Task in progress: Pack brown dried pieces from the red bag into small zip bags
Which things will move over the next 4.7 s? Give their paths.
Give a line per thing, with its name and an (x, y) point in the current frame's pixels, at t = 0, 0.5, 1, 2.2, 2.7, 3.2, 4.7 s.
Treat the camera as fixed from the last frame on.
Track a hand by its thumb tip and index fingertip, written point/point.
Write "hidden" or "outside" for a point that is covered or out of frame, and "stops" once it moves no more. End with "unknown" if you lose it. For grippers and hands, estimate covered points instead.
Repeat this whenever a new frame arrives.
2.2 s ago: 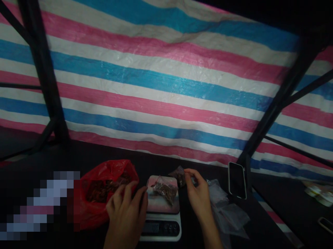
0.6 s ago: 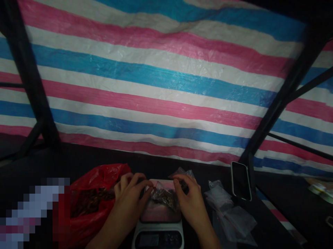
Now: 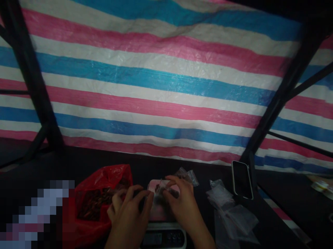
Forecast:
small clear zip bag of brown pieces: (164, 192) (158, 182) (155, 191) (153, 193) (150, 193) (176, 179) (180, 179)
red plastic bag of dried pieces: (98, 203) (98, 203) (98, 203) (98, 203) (98, 203) (98, 203) (109, 199)
left hand: (146, 194)/(150, 194) (155, 179)/(160, 172) (152, 178)/(156, 186) (151, 183)/(155, 184) (151, 185)/(153, 190) (144, 176)/(146, 171) (76, 179)/(81, 172)
right hand: (166, 191)/(165, 178) (163, 180)/(166, 168) (164, 179)/(164, 183) (158, 180)/(156, 185) (153, 184)/(151, 187) (182, 169)/(180, 171) (140, 204)/(120, 202)

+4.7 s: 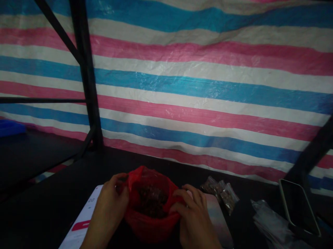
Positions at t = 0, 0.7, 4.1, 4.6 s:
red plastic bag of dried pieces: (152, 204) (158, 206) (127, 205) (127, 205)
small clear zip bag: hidden hidden (125, 210) (148, 193)
pinch of brown dried pieces: hidden hidden (159, 192) (150, 185)
left hand: (127, 180)/(127, 174) (146, 185)/(149, 185) (133, 199)/(141, 187) (147, 196)/(152, 177)
right hand: (185, 216)/(166, 211) (236, 200)/(226, 194) (157, 204)/(148, 192) (159, 189)/(145, 183)

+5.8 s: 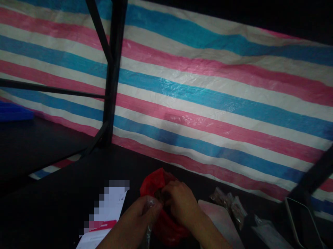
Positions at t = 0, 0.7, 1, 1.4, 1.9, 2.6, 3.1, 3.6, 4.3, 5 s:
small clear zip bag: (150, 214) (149, 203) (163, 199) (165, 199) (160, 198) (141, 203) (139, 209) (142, 209) (142, 205) (165, 205)
pinch of brown dried pieces: hidden hidden hidden hidden hidden hidden hidden (159, 204) (163, 203) (168, 200)
left hand: (161, 201)/(159, 214) (155, 198)/(158, 193) (164, 201)/(163, 187) (165, 202)/(166, 187) (161, 196)/(160, 184) (149, 199)/(144, 187) (150, 199)/(141, 187) (154, 199)/(144, 185) (155, 195)/(145, 180) (168, 202)/(163, 180)
right hand: (170, 202)/(161, 197) (173, 202)/(165, 192) (177, 196)/(167, 185) (176, 195)/(159, 189) (175, 186)/(157, 181) (170, 193)/(159, 187) (171, 208)/(159, 200) (166, 212)/(156, 206) (166, 209)/(159, 200) (181, 208)/(168, 194)

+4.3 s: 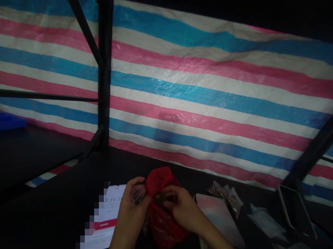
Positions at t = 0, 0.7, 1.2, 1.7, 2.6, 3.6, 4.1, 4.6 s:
small clear zip bag: (140, 203) (163, 201) (155, 198) (163, 197) (202, 200) (206, 206) (183, 218) (176, 216)
left hand: (152, 192)/(143, 179) (166, 197)/(161, 178) (167, 190)/(155, 174) (169, 196)/(151, 174) (198, 190)/(191, 185) (198, 192)/(193, 190) (176, 207)/(178, 200) unknown
right hand: (164, 205)/(157, 196) (178, 202)/(165, 190) (177, 190)/(168, 182) (171, 196)/(167, 187) (207, 190)/(205, 192) (210, 187)/(205, 184) (177, 189)/(172, 185) (172, 189)/(168, 188)

